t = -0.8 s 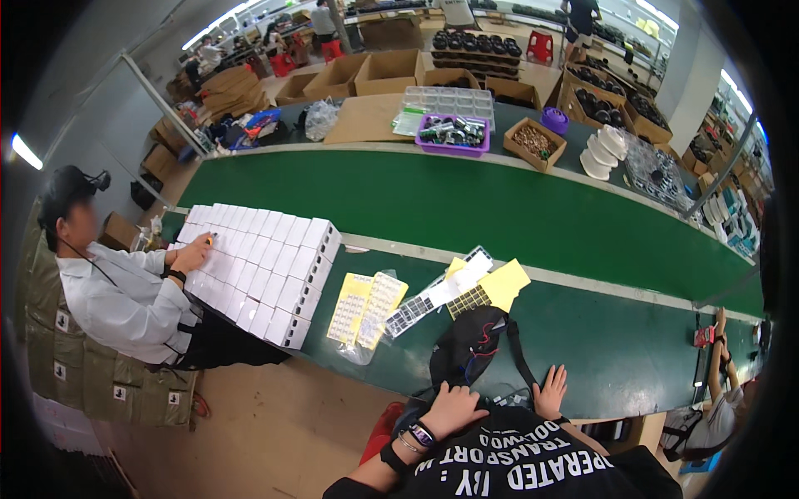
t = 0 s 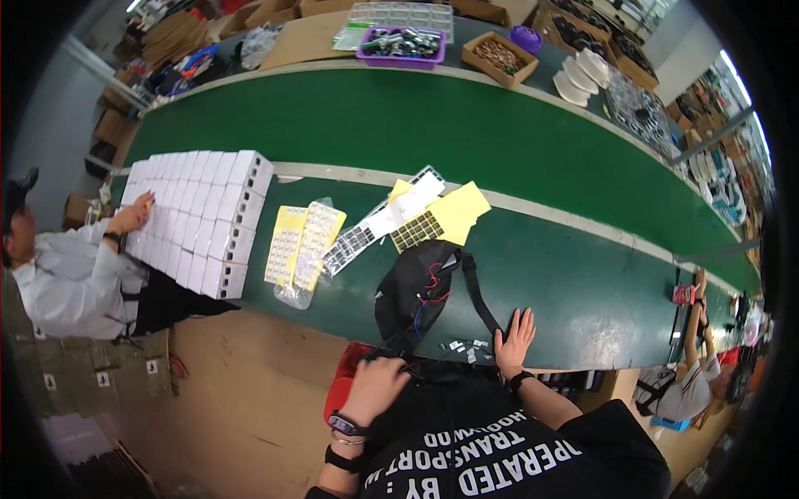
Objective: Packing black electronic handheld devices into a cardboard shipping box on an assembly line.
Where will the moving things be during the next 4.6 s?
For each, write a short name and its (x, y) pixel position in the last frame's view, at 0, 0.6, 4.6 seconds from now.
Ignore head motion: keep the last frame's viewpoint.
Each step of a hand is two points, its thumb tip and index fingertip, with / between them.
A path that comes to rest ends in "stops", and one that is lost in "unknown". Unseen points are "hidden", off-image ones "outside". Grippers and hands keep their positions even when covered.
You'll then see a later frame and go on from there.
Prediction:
left hand: (404, 377)/(399, 365) (408, 265)/(404, 270) (287, 490)/(308, 486)
right hand: (498, 332)/(520, 310) (486, 333)/(507, 313) (546, 303)/(554, 290)

